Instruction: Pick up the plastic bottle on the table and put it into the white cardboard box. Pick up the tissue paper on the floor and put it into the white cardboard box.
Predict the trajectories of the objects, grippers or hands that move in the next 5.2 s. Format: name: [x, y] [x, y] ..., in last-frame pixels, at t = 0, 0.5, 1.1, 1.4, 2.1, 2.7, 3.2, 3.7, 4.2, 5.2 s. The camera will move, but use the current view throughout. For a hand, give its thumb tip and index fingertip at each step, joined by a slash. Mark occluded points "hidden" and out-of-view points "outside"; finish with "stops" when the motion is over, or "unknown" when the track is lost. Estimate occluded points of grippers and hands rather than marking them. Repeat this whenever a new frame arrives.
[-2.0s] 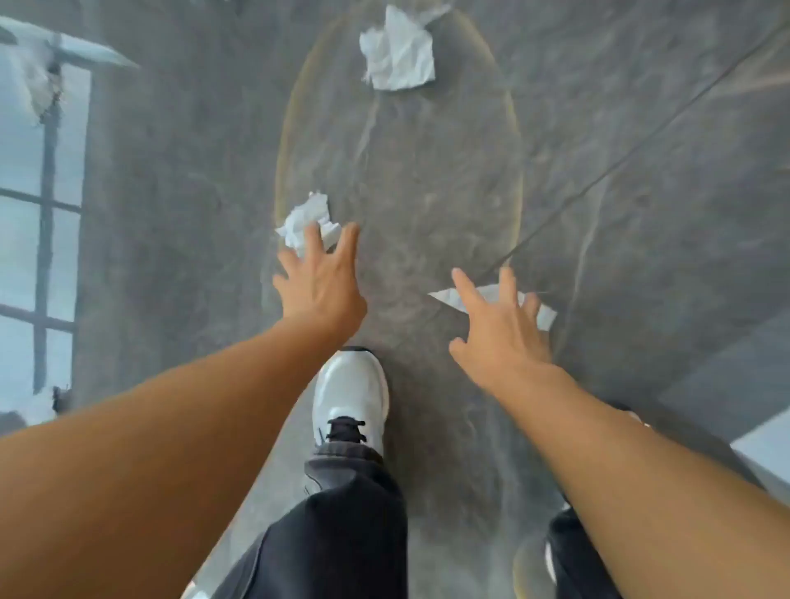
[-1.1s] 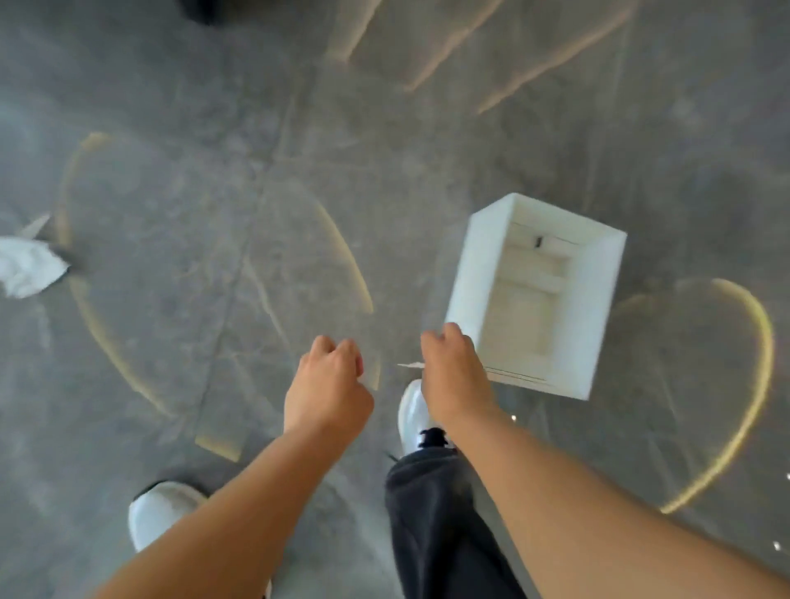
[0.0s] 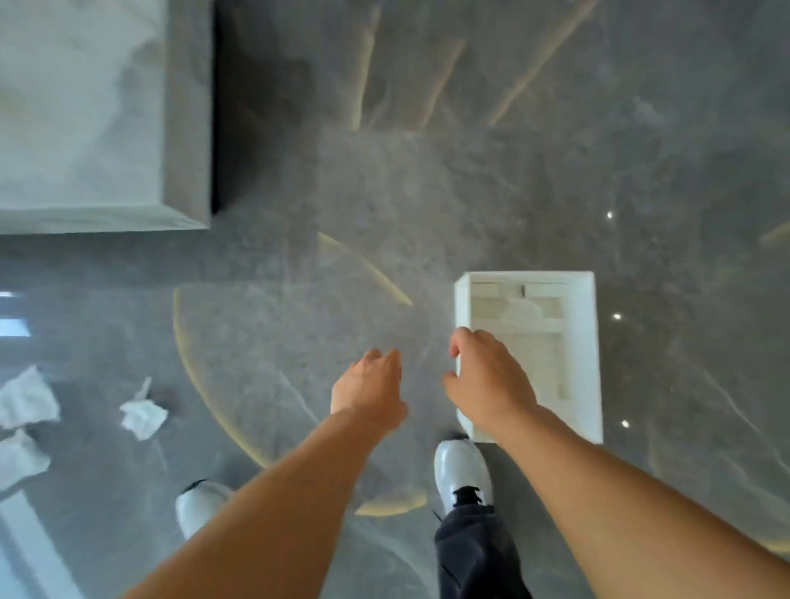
crumpled white tissue: hidden outside outside outside outside [248, 307] [502, 367] hidden hidden hidden
clear plastic bottle: hidden outside outside outside outside [464, 357] [560, 375] [557, 338] stops
left hand: [389, 396]/[396, 374] outside outside outside outside [291, 358]/[318, 331] [545, 419]/[565, 371] [398, 400]/[401, 371] outside/[23, 497] [44, 407]/[20, 372]
right hand: [455, 365]/[455, 351] [22, 349]/[34, 327] outside outside outside [465, 422]/[491, 384] [589, 435]/[621, 409] [525, 409]/[540, 388] [87, 462]/[105, 447] [120, 426]/[101, 425]

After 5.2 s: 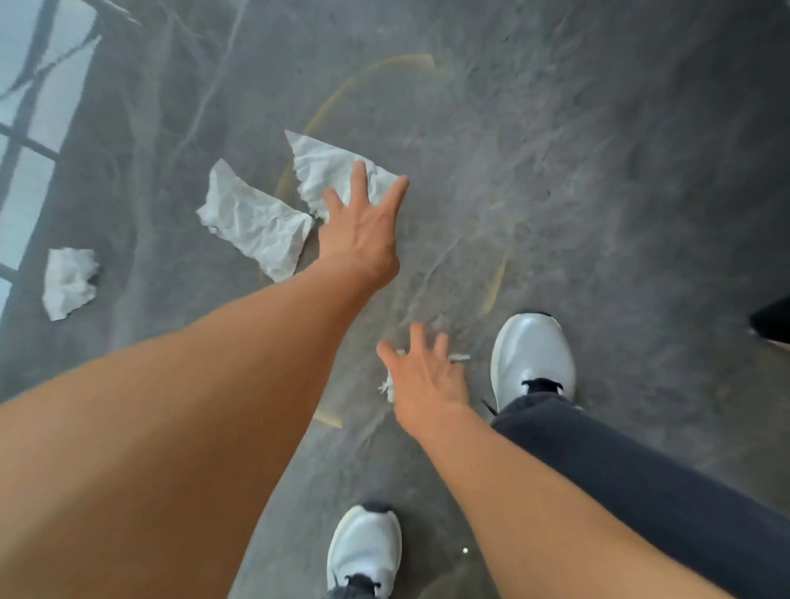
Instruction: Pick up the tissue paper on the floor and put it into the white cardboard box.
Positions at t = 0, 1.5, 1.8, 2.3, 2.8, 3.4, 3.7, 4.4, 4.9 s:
crumpled white tissue with a tail: [397, 377] outside hidden hidden hidden hidden hidden hidden hidden
triangular white tissue: [336, 175] outside outside hidden hidden hidden hidden hidden hidden
oblong wrinkled white tissue: [253, 222] [253, 222] [253, 222] [253, 222] [253, 222] [253, 222] [253, 222] [136, 267] outside
small crumpled white tissue: [69, 282] [69, 282] [69, 282] [69, 282] [69, 282] [69, 282] [69, 282] [115, 431] outside
left hand: [375, 262]/[403, 189] outside outside outside unknown
right hand: [406, 386]/[386, 346] outside outside outside unknown

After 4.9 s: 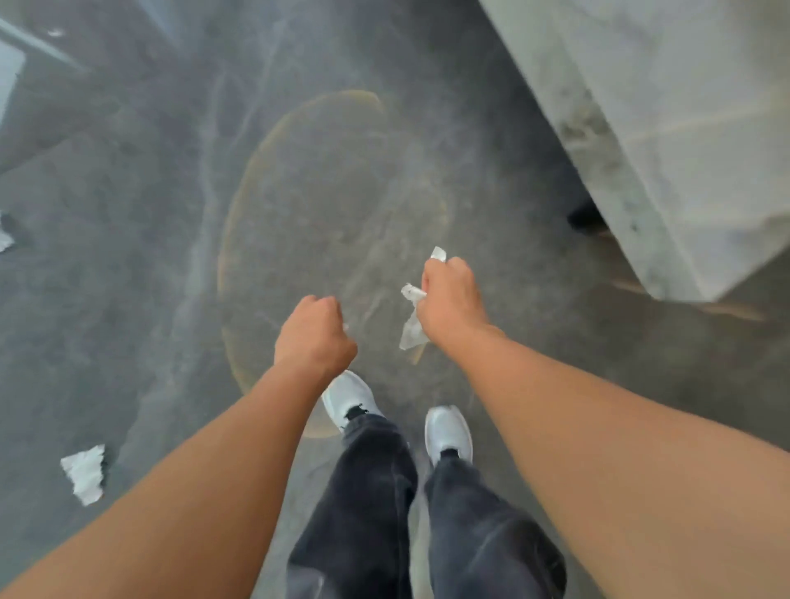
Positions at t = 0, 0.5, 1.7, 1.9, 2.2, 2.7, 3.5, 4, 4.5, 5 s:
oblong wrinkled white tissue: [417, 306] [637, 517] hidden hidden hidden hidden hidden hidden hidden hidden
small crumpled white tissue: [346, 327] [576, 479] hidden hidden hidden hidden hidden hidden hidden hidden
small squarish white tissue: [5, 236] [5, 236] [5, 236] [5, 236] [5, 236] [5, 236] [5, 236] outside outside outside
small wrinkled white tissue: [84, 473] [84, 473] [84, 473] [84, 473] [84, 473] [84, 473] [84, 473] [86, 487] [140, 457] [216, 415]
left hand: [337, 331]/[338, 325] [573, 489]/[569, 473] [445, 371]/[444, 346] [189, 320]/[197, 292] outside outside [37, 441]/[18, 449] [104, 451]/[91, 470] outside outside
right hand: [433, 289]/[428, 280] [652, 513]/[650, 510] [528, 387]/[525, 373] [322, 299]/[331, 282] outside outside outside [7, 250]/[4, 250] outside outside

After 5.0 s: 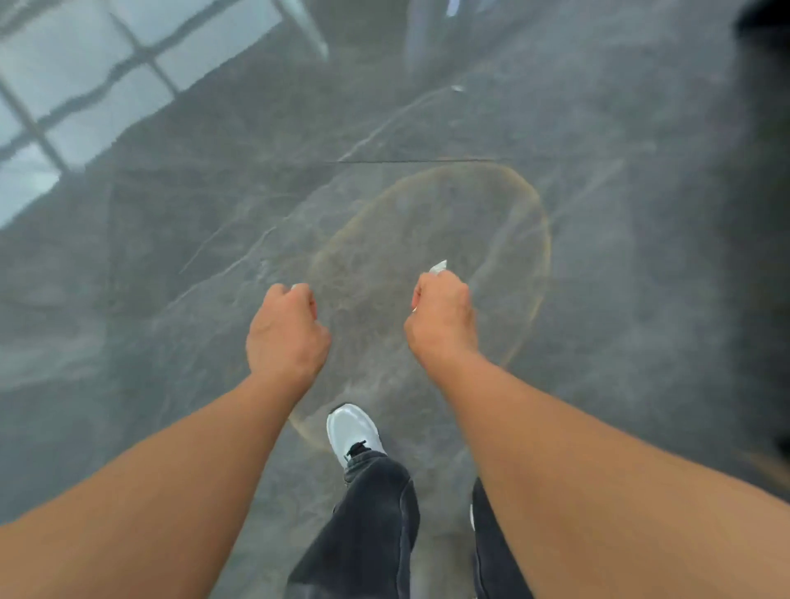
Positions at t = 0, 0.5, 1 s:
small squarish white tissue: [438, 268] outside hidden
small wrinkled white tissue: [487, 478] [690, 520] outside
left hand: [302, 320]/[313, 318] [656, 539]/[662, 534] outside
right hand: [432, 308]/[420, 298] outside/[732, 596] outside

